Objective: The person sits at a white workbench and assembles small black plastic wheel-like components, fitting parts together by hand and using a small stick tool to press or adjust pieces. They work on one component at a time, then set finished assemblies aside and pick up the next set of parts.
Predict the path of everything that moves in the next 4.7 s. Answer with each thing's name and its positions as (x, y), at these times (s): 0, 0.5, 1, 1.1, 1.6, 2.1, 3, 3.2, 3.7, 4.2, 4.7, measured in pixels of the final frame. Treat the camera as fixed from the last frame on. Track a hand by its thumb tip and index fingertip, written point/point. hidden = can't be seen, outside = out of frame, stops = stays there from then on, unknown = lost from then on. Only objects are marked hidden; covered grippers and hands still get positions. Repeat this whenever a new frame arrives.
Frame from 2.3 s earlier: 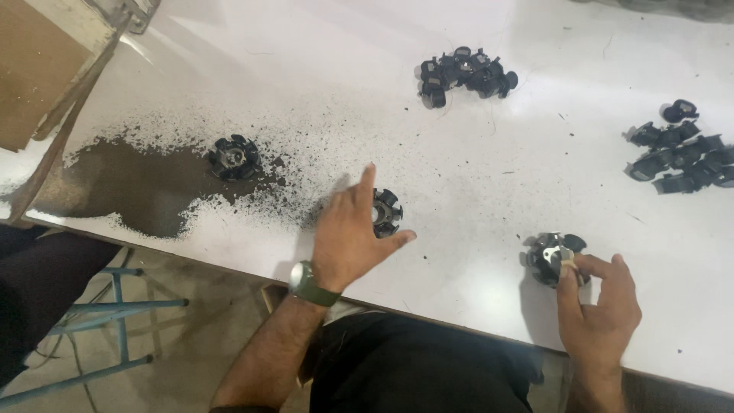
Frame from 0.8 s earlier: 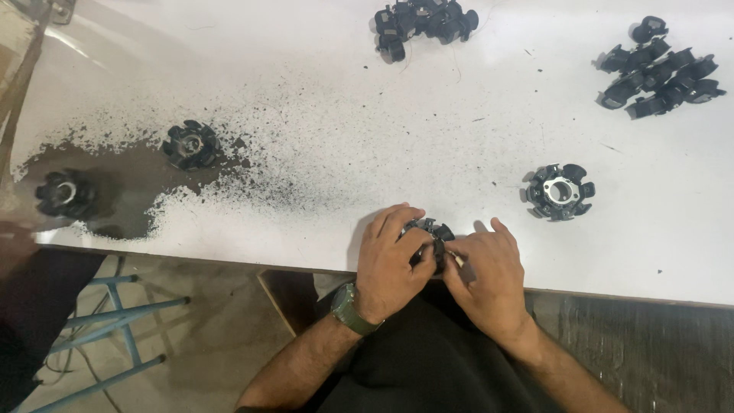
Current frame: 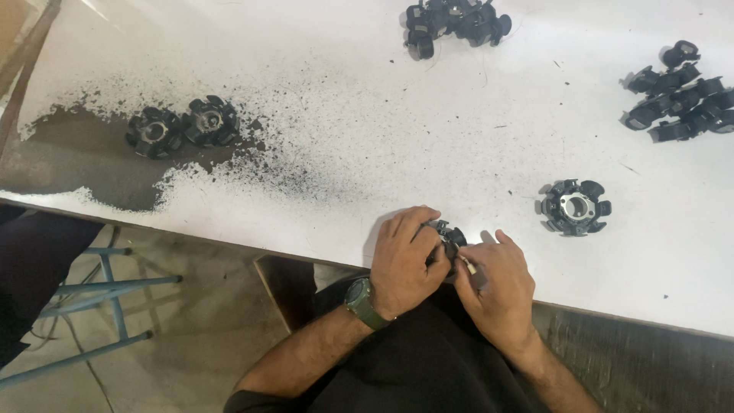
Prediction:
small blade tool with taped handle: (468, 264) (466, 264) (474, 264) (471, 264) (469, 265) (470, 268) (472, 258) (463, 264) (463, 265) (454, 256) (594, 251)
black wheel-like stator with metal hub: (440, 247) (440, 247) (443, 248) (443, 248) (442, 248) (438, 247) (446, 254) (445, 253) (442, 253) (441, 254) (469, 251)
left hand: (439, 248)/(435, 239) (439, 259)/(438, 253) (440, 248)/(435, 244) (439, 248)/(434, 243) (439, 247)/(435, 243) (435, 245)/(429, 240) (433, 243)/(435, 231) (433, 244)/(434, 229) (426, 250)/(428, 238) (428, 254)/(429, 244) (482, 288)/(481, 208)
right hand: (459, 262)/(465, 249) (456, 261)/(460, 249) (464, 263)/(474, 252) (462, 263)/(473, 253) (459, 262)/(465, 251) (461, 261)/(467, 251) (461, 254)/(468, 243) (452, 262)/(460, 251) (454, 262)/(461, 255) (448, 261)/(451, 251) (592, 257)/(610, 253)

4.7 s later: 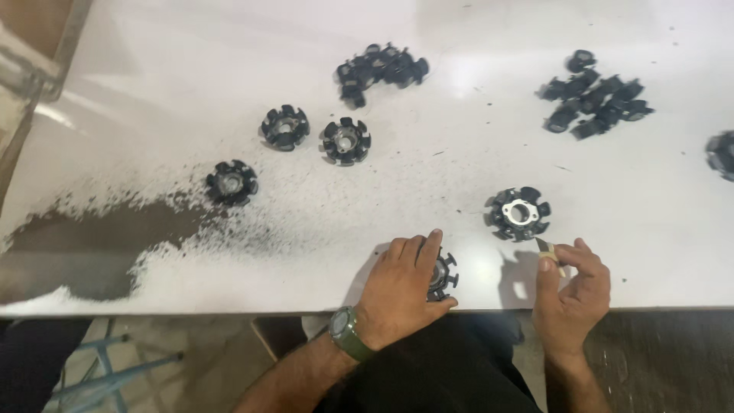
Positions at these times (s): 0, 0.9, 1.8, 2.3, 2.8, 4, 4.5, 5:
small blade tool with taped handle: (547, 251) (568, 258) (440, 262) (444, 262) (444, 283) (440, 279) (454, 264) (447, 268)
black wheel-like stator with metal hub: (431, 274) (540, 200) stops
black wheel-like stator with metal hub: (345, 141) (389, 148) (410, 262) (411, 262) (415, 268) (418, 265) (409, 268) (412, 269)
left hand: (455, 308)/(436, 231) (413, 165)/(385, 98) (408, 255)/(402, 244) (419, 266)/(412, 242) (413, 272)/(411, 259) (416, 269)/(410, 260) (389, 261)/(381, 246) (409, 266)/(400, 255)
right hand: (547, 257)/(561, 251) (570, 260)/(590, 259) (433, 263)/(437, 252) (435, 266)/(437, 251) (435, 282)/(439, 270) (433, 278)/(432, 268) (449, 265)/(456, 256) (436, 268)/(440, 258)

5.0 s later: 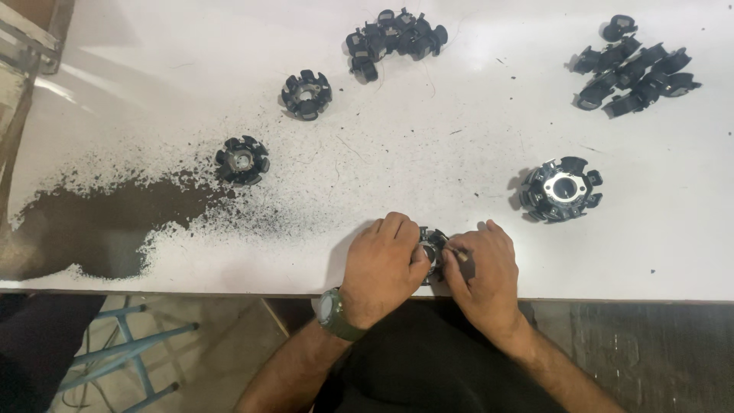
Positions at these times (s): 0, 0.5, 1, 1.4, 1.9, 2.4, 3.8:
small blade tool with taped handle: (460, 255) (459, 255) (458, 256) (458, 261) (452, 275) (452, 280) (559, 234)
black wheel-like stator with metal hub: (423, 255) (421, 254) (420, 257) (428, 263) (430, 265) (433, 266) (538, 217)
black wheel-like stator with metal hub: (306, 94) (306, 94) (306, 94) (306, 94) (306, 94) (306, 94) (363, 173)
left hand: (420, 252)/(411, 240) (421, 248)/(414, 238) (411, 248)/(413, 236) (416, 251)/(420, 240) (419, 258)/(417, 246) (416, 267)/(415, 260) (382, 204)/(383, 125)
right hand: (448, 254)/(453, 244) (447, 251)/(451, 245) (445, 255)/(451, 246) (447, 261)/(451, 252) (442, 270)/(445, 265) (440, 275)/(444, 268) (554, 234)/(570, 231)

